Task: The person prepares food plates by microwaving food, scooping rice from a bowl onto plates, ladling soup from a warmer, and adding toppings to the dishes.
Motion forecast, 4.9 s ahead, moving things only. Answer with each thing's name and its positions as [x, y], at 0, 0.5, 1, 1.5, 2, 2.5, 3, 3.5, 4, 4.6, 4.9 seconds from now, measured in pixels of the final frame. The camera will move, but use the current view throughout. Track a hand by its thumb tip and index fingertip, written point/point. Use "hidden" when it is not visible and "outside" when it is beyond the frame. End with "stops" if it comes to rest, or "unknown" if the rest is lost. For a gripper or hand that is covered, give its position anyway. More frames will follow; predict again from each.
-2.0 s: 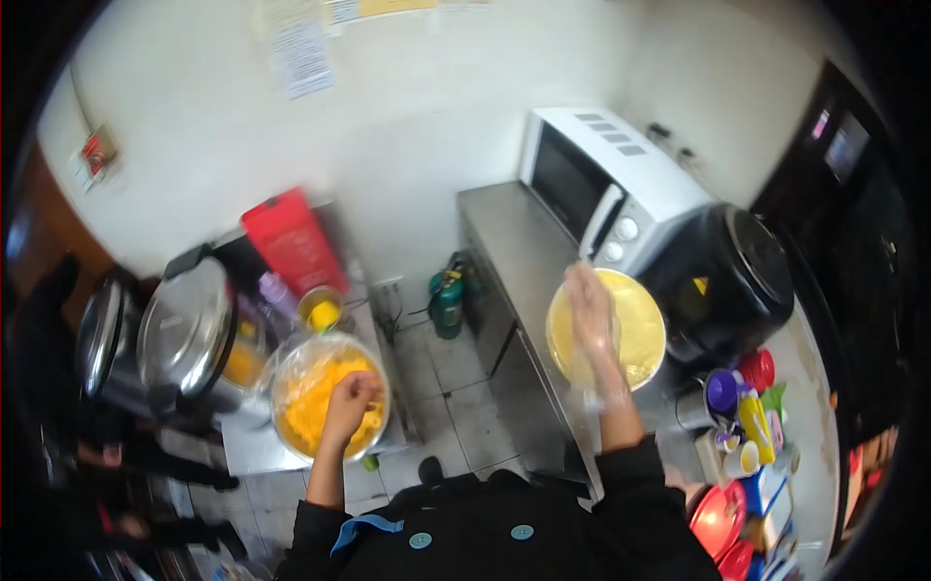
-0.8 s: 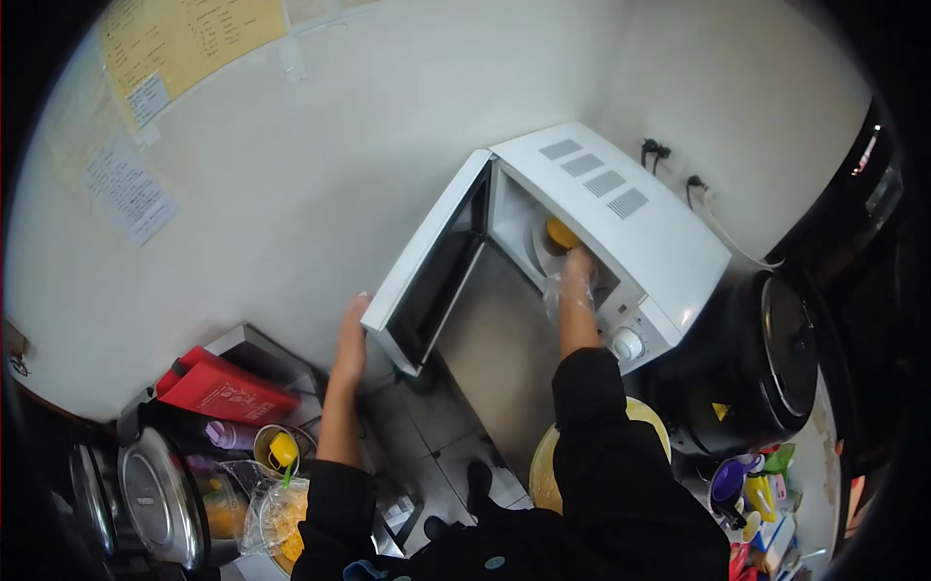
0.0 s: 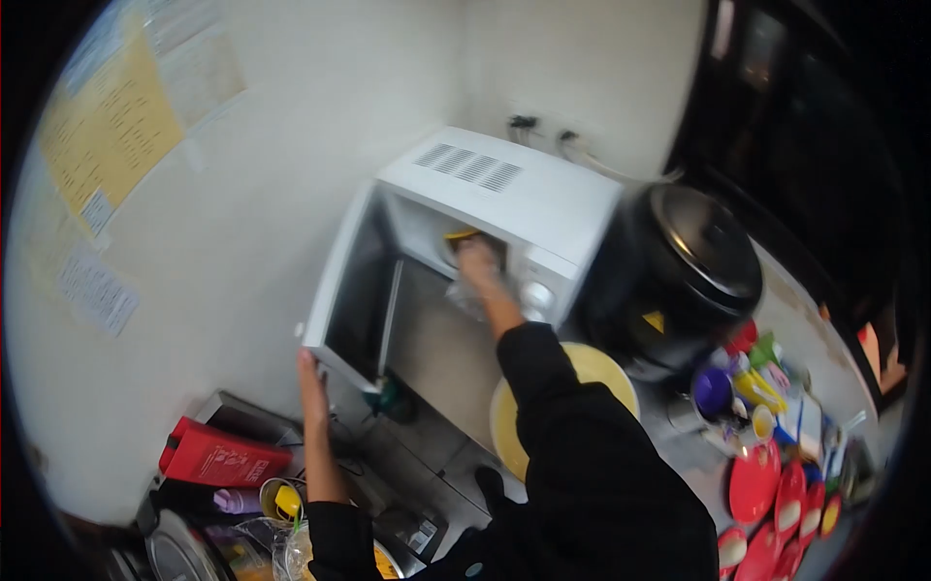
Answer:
white microwave door: [354, 288] [339, 253] stops
brown cup: [464, 243] [677, 536] outside [793, 576] outside outside outside outside outside outside outside
orange rice paddle: hidden hidden hidden hidden hidden outside [319, 545] [330, 555] [341, 564] outside outside
molded mound of yellow rice: [461, 235] [661, 515] [764, 577] [755, 570] [755, 570] hidden hidden hidden hidden hidden hidden
left hand: [300, 356]/[302, 345] [411, 436]/[393, 410] [574, 512]/[554, 486] [673, 558]/[677, 540] outside outside outside outside outside outside outside
right hand: [462, 249]/[463, 251] [694, 546]/[682, 546] outside outside outside outside [337, 550]/[329, 540] outside/[347, 571] [363, 569]/[352, 556] outside/[359, 577] outside

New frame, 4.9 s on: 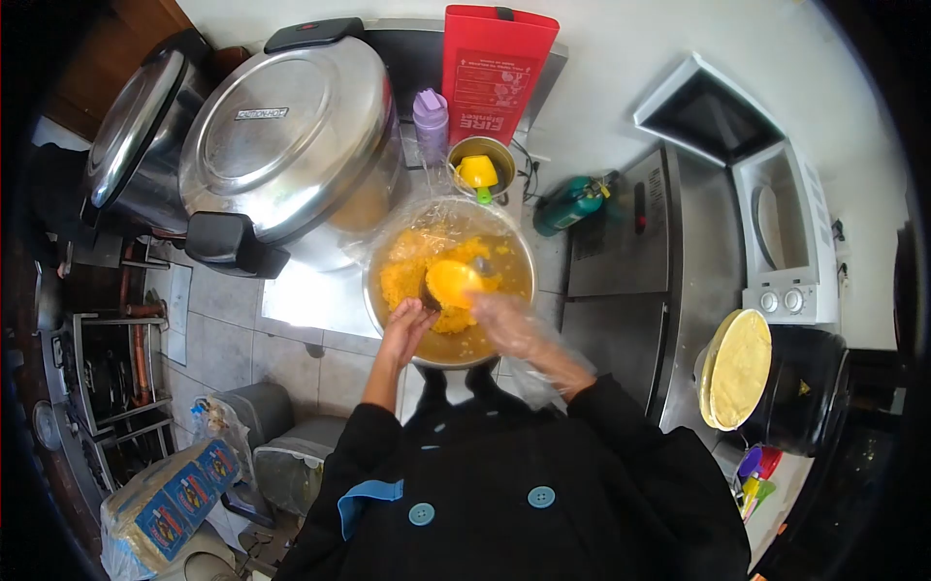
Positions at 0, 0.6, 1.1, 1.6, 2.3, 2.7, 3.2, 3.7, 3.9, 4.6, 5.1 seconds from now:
brown cup: [435, 290] [437, 288] [442, 295] [445, 297] [443, 285] [439, 288] [431, 292] [425, 295] [432, 305] [730, 285] [798, 237]
orange rice paddle: [454, 283] [449, 277] [455, 287] [488, 271] [455, 282] [447, 284] [442, 285] [440, 295] [439, 303] hidden hidden
left hand: [417, 300]/[419, 304] [423, 307]/[423, 313] [430, 309]/[430, 318] [440, 300]/[435, 314] [415, 301]/[419, 306] [416, 305]/[415, 312] [413, 311]/[412, 315] [410, 313]/[408, 320] [405, 313]/[408, 318] [640, 249]/[641, 248] [775, 217]/[775, 219]
right hand: [482, 306]/[476, 284] [458, 305]/[454, 297] [463, 298]/[458, 300] [500, 288]/[503, 275] [474, 303]/[468, 298] [461, 311]/[454, 305] [457, 306]/[451, 300] [450, 313]/[446, 316] [453, 327]/[452, 319] [693, 404]/[695, 387] [757, 422]/[762, 416]

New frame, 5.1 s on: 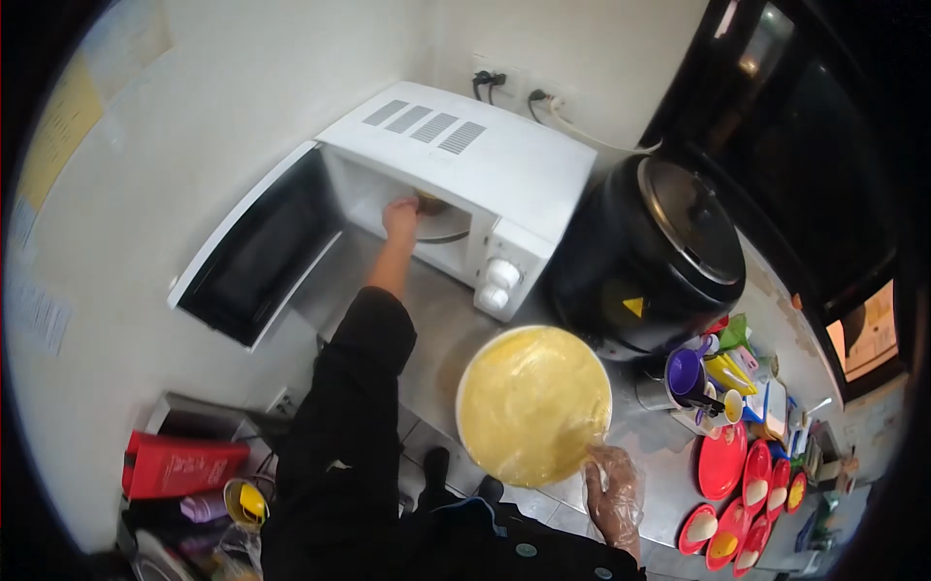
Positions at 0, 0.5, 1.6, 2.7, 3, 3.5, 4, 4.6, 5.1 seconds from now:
white microwave door: [259, 244] [268, 242] [381, 215] stops
small red bowl: [709, 306] [709, 306] [709, 306] [709, 306] [709, 306] [709, 306] [717, 307] [726, 308] [725, 356]
left hand: [411, 199]/[414, 199] [204, 267]/[183, 273] [493, 298]/[460, 300] [496, 309]/[469, 300] [659, 444]/[655, 444] outside [767, 350]/[773, 334] [735, 330]/[731, 285] [737, 377]/[727, 347]
right hand: [592, 467]/[592, 452] [613, 446]/[617, 429] [648, 519]/[656, 507] [656, 563]/[666, 555] [650, 576]/[657, 570] outside outside outside outside

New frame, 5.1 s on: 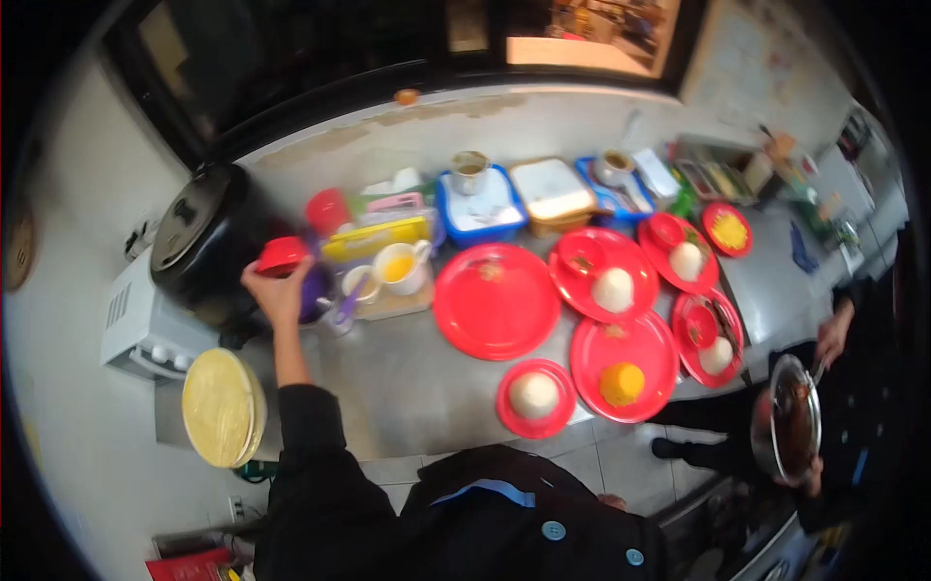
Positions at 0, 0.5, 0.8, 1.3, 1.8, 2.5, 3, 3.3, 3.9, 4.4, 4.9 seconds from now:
small red bowl: [281, 257] [609, 345] [612, 353] [603, 347] stops
purple ladle: [302, 293] [302, 293] [302, 293] [302, 293] [302, 293] [256, 248] [180, 212] [206, 236] [217, 245] [161, 224] [183, 212]
round soup warmer lid: [189, 218] [189, 218] [189, 218] [189, 218] [189, 218] [194, 215] [199, 120] [210, 111] [188, 120] [195, 116] [195, 116]
left hand: [307, 256]/[257, 257] [586, 365]/[629, 318] [586, 370]/[637, 333] [395, 296]/[372, 227] [191, 336]/[158, 297] [166, 252]/[158, 248] [142, 109]/[141, 106] [151, 105]/[154, 96] [106, 199]/[99, 175] [84, 351]/[73, 330] [101, 396]/[88, 381]
right hand: [592, 505]/[599, 505] [586, 519]/[594, 523] [586, 525]/[592, 530] [601, 473]/[612, 473] [300, 266]/[286, 253] [280, 229]/[270, 224] [193, 199]/[188, 198] [206, 221]/[207, 219] [218, 240]/[225, 240] [175, 210]/[182, 207] [201, 201]/[214, 196]

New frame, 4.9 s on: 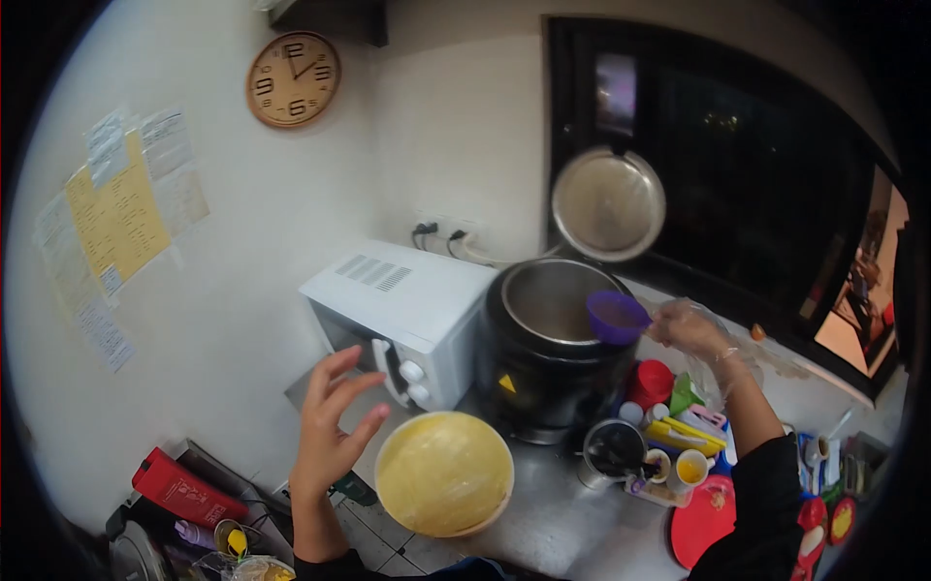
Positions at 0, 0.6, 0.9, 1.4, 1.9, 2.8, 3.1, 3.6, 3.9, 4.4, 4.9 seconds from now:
purple ladle: [617, 317] [798, 420] [821, 493] [834, 511] [836, 507] [837, 508] [837, 508] [834, 485] [769, 355] [647, 339] [536, 322]
left hand: [389, 414]/[384, 381] [591, 445]/[595, 425] [667, 470]/[673, 451] [704, 492]/[712, 475] [736, 494]/[742, 477] [732, 495]/[738, 480] [729, 494]/[733, 479] [686, 491]/[698, 474] [638, 499]/[648, 480] [532, 507]/[543, 491] [522, 500]/[533, 486]
right hand: [652, 332]/[661, 337] [817, 448]/[813, 451] [827, 517]/[826, 518] unknown

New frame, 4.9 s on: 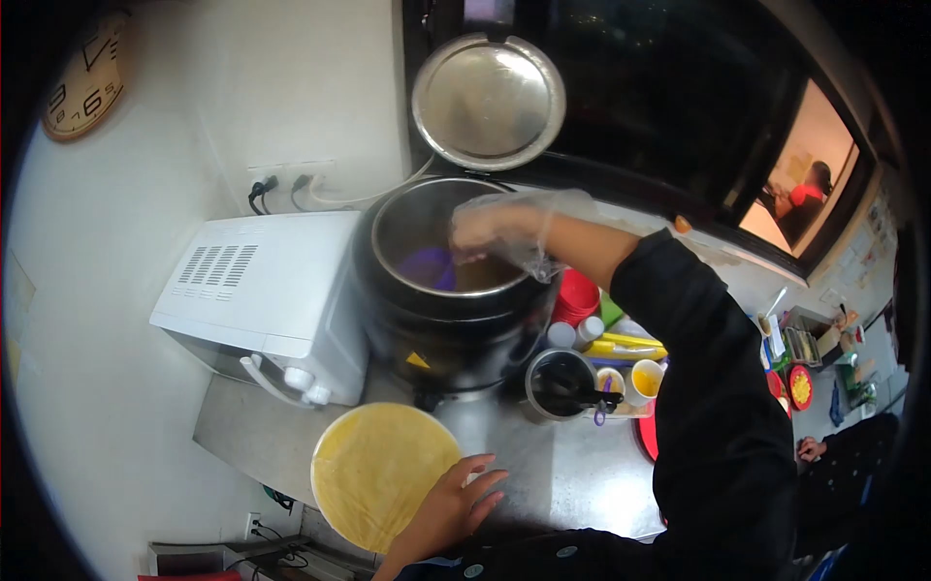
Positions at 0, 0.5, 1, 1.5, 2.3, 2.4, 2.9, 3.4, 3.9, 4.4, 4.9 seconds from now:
purple ladle: [428, 270] [628, 214] [815, 395] [792, 458] [797, 456] [798, 456] [799, 455] outside [693, 181] [540, 226] [430, 264]
left hand: [499, 497]/[503, 478] [579, 519]/[591, 498] [693, 508]/[704, 492] unknown
right hand: [459, 263]/[466, 265] [678, 241]/[673, 246] [826, 417]/[824, 418] [792, 475]/[792, 476] [798, 476]/[799, 476] [799, 475]/[799, 476] [796, 473]/[797, 475] outside [741, 245]/[742, 228] [441, 264]/[440, 258] [476, 253]/[477, 258]

